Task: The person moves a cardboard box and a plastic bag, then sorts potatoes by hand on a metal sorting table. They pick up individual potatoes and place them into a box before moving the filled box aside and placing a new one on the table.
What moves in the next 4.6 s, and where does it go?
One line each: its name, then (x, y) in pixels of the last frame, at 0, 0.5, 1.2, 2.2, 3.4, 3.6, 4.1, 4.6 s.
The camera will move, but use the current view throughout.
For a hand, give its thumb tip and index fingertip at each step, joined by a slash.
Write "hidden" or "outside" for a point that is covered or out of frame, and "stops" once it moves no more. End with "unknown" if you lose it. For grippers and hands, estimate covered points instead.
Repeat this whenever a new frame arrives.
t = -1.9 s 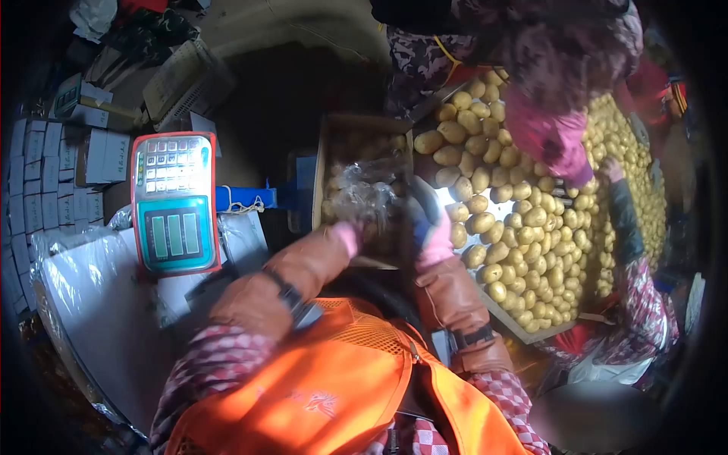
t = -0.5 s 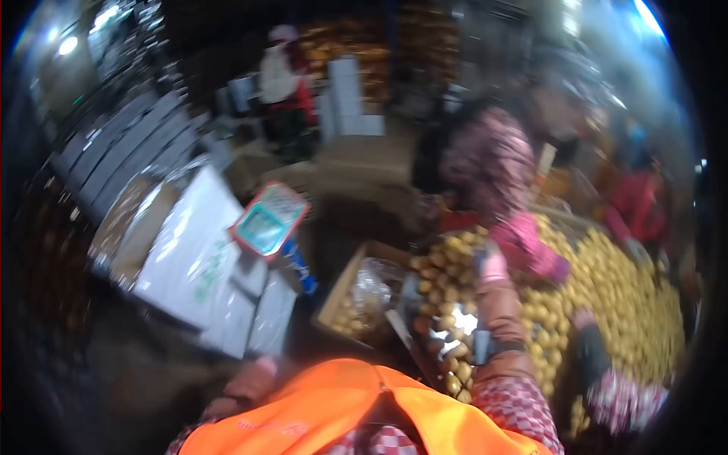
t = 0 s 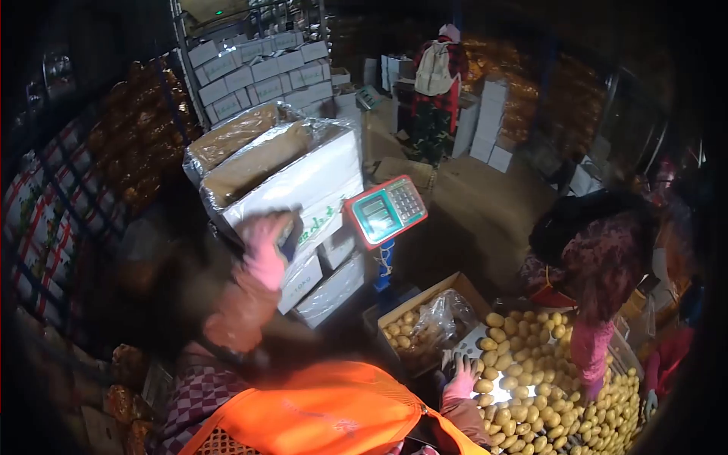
white cardboard box with plastic liner: (290, 191) (293, 196) (300, 256) (511, 423) (492, 418) (496, 427) (498, 404) (379, 264)
left hand: (279, 232)/(294, 211) (266, 200)/(255, 195) (192, 326)/(183, 306) (508, 372)/(534, 371) (517, 301)/(524, 311) (531, 374)/(551, 348) (512, 358)/(509, 345) (306, 222)/(293, 222)
right hand: (436, 375)/(457, 356) (434, 385)/(454, 368) (496, 366)/(495, 358) outside outside outside outside (439, 436)/(464, 428)

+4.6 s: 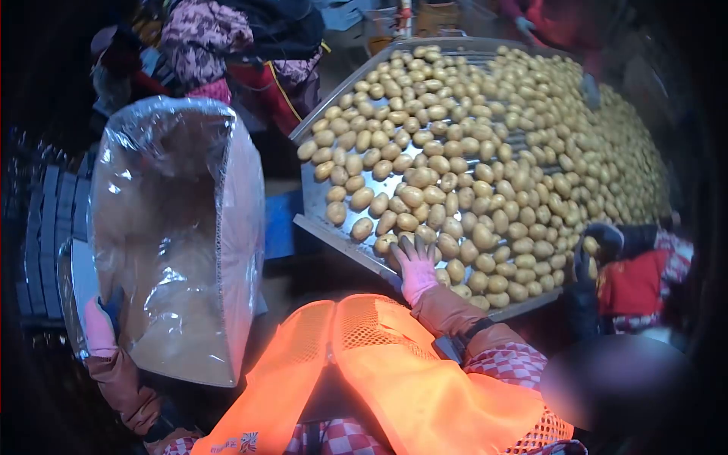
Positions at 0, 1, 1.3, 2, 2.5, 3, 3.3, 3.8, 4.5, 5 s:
white cardboard box with plastic liner: (179, 237) (285, 199) (285, 201) (276, 169) stops
large handful of potatoes: hidden hidden hidden hidden (457, 266) (440, 271) (429, 238) (450, 228) (439, 207) (419, 184)
left hand: (106, 292)/(106, 302) (271, 225)/(268, 229) (273, 225)/(267, 223) (347, 185)/(346, 175) (380, 194)/(384, 185) (410, 216)/(411, 213) (423, 210)/(432, 200) (409, 197)/(418, 191) (383, 139)/(395, 129) (399, 166)/(409, 149)
right hand: (385, 274)/(393, 245) (385, 274)/(393, 242) (394, 241)/(402, 217) (472, 201)/(481, 189) (466, 245)/(450, 246) (436, 257)/(435, 243) (434, 223)/(424, 212) (459, 211)/(437, 211) (454, 192)/(431, 189) (436, 162)/(405, 164)

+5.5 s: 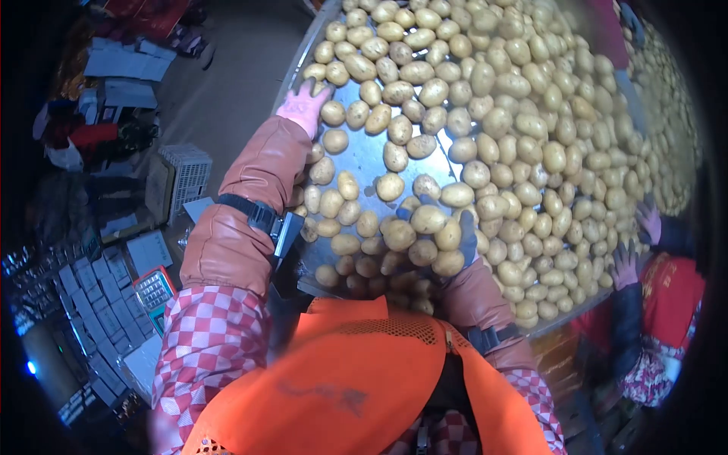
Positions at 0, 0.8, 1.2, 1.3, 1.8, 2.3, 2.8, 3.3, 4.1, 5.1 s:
large handful of potatoes: (424, 234) (464, 310) (484, 392) (489, 400) hidden hidden hidden hidden hidden hidden
small handful of potatoes: hidden hidden hidden hidden hidden hidden (377, 309) (471, 328) (457, 334) hidden
left hand: (308, 122)/(333, 88) (390, 223)/(399, 161) (478, 396)/(508, 376) (487, 403)/(515, 385) (393, 288)/(413, 271) (345, 248)/(340, 228) (358, 294)/(371, 257) (329, 257)/(326, 235) (383, 241)/(383, 217) (344, 265)/(346, 243)
right hand: (464, 206)/(428, 199) (500, 307)/(480, 283) (504, 385)/(502, 372) (503, 396)/(503, 386) (507, 372)/(507, 357) (431, 250)/(434, 234) (382, 285)/(366, 275) (465, 317)/(471, 298) (486, 326)/(461, 303) (439, 297)/(464, 278)

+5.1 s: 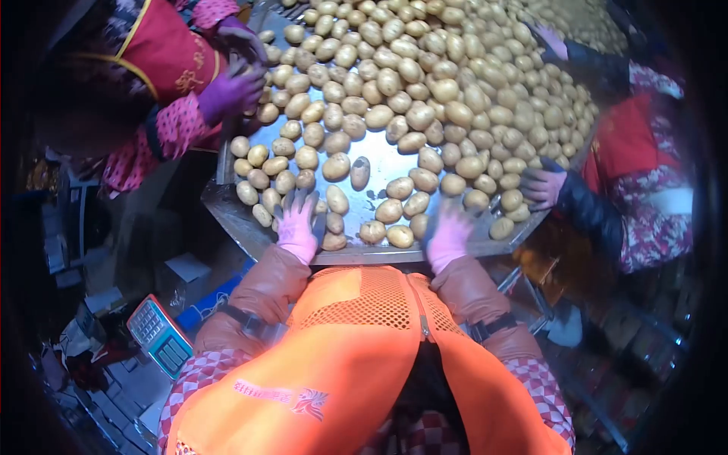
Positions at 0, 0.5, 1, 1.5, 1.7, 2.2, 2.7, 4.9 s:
small handful of potatoes: hidden hidden hidden hidden (377, 173) (393, 160) (411, 168) (517, 295)
left hand: (321, 217)/(315, 193) (307, 199)/(297, 178) (323, 171)/(315, 150) (303, 201)/(303, 176) (284, 139)/(276, 126) (346, 131)/(351, 109) (353, 134)/(351, 111) (414, 123)/(411, 111)
right hand: (425, 228)/(440, 199) (435, 172)/(450, 146) (430, 147)/(429, 132) (420, 183)/(407, 161) (394, 196)/(378, 175) (380, 172)/(377, 141) (411, 146)/(395, 144) (538, 289)/(537, 283)

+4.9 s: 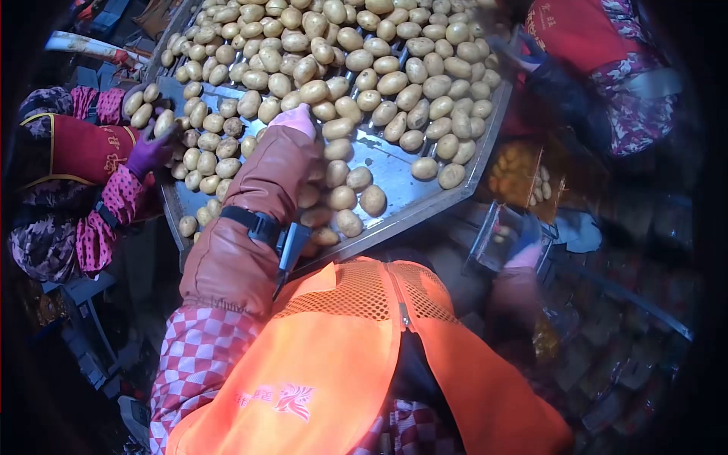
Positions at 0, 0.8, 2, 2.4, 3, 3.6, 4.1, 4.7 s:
small handful of potatoes: hidden (417, 172) (516, 241) hidden hidden hidden hidden hidden
small handful of potatoes: hidden hidden hidden hidden (391, 133) (357, 122) (339, 157) (319, 162)
left hand: (308, 119)/(304, 108) (306, 243)/(295, 219) (266, 215)/(257, 197) (274, 226)/(265, 202) (265, 225)/(248, 207) (262, 201)/(258, 176) (234, 148)/(235, 134) (228, 163)/(210, 153)
right hand: (523, 220)/(520, 214) (418, 172)/(420, 157) (521, 223)/(510, 219) (365, 174)/(359, 154) (389, 113)/(382, 117) (351, 111)/(341, 107) (325, 152)/(318, 149) (307, 155)/(294, 137)

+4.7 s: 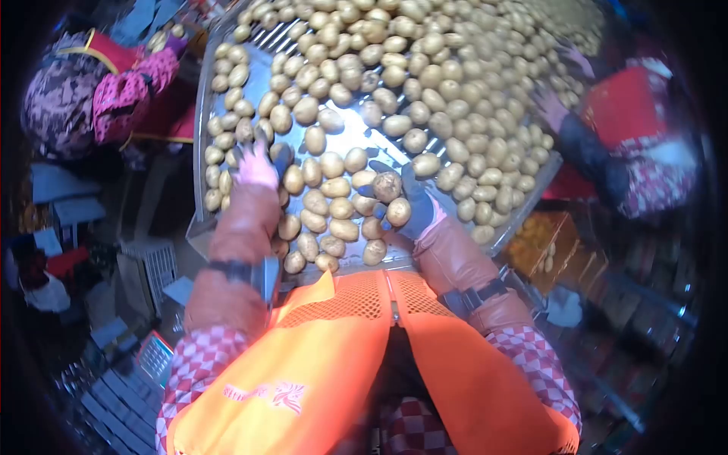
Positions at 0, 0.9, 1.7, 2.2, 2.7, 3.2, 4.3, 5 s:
small handful of potatoes: (392, 198) (553, 272) hidden hidden hidden hidden hidden hidden
yellow potato: hidden hidden hidden hidden hidden hidden (360, 101) (394, 128)
left hand: (280, 154)/(264, 137) (359, 209)/(358, 184) (382, 243)/(386, 212) (311, 231)/(299, 208) (312, 144)/(298, 122) (315, 240)/(310, 213) (299, 250)/(289, 224) (279, 201)/(274, 186)
right hand: (386, 190)/(372, 164) (558, 264)/(555, 258) (523, 270)/(518, 265) (418, 151)/(418, 138) (391, 218)/(388, 186) (354, 184)/(352, 152) (363, 119)/(348, 109) (383, 140)/(381, 146)

